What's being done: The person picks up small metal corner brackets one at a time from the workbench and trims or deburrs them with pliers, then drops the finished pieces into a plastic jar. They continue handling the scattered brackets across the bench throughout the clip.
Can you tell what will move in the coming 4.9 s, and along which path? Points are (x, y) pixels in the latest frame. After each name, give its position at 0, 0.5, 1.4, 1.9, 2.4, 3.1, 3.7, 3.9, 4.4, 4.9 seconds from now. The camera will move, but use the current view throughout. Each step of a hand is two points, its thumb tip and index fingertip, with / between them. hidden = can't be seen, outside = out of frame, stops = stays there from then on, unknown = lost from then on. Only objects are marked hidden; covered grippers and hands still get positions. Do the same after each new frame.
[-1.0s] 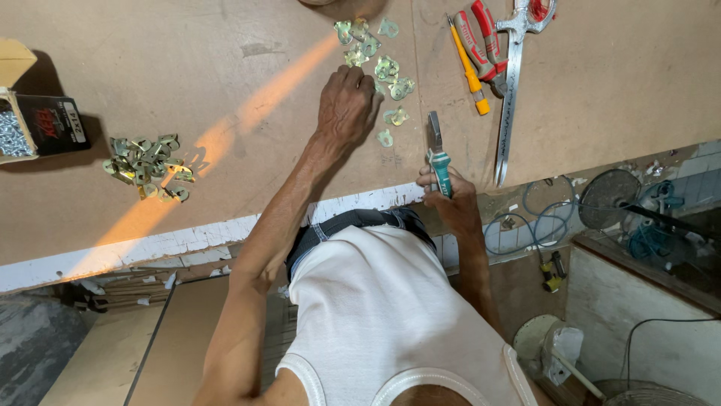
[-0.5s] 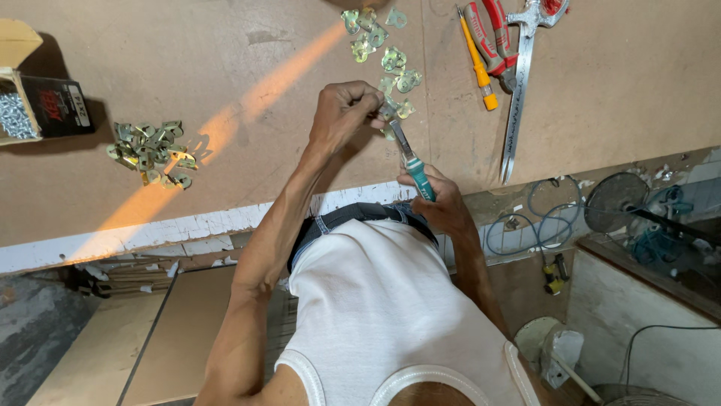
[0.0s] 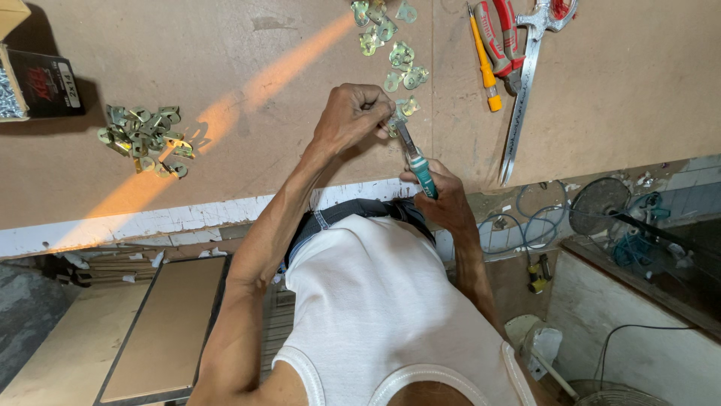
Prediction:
teal-handled pliers: (417, 162) (417, 162) (416, 166) (437, 158) (413, 165) (407, 167) (406, 169) (407, 172) (402, 177) (415, 164)
small brass corner bracket: (392, 81) (392, 81) (392, 81) (390, 95) (388, 108) (386, 124) (389, 126) (388, 124) (398, 128) (323, 123)
left hand: (388, 106)/(390, 114) (397, 118)/(395, 117) unknown
right hand: (420, 195)/(406, 175) (419, 190)/(405, 181) (415, 202)/(405, 187) (428, 199)/(420, 182) (417, 205)/(403, 184) (414, 200)/(401, 184) (410, 197)/(397, 190) (411, 197)/(397, 191) (408, 209)/(394, 200) (418, 206)/(407, 188)

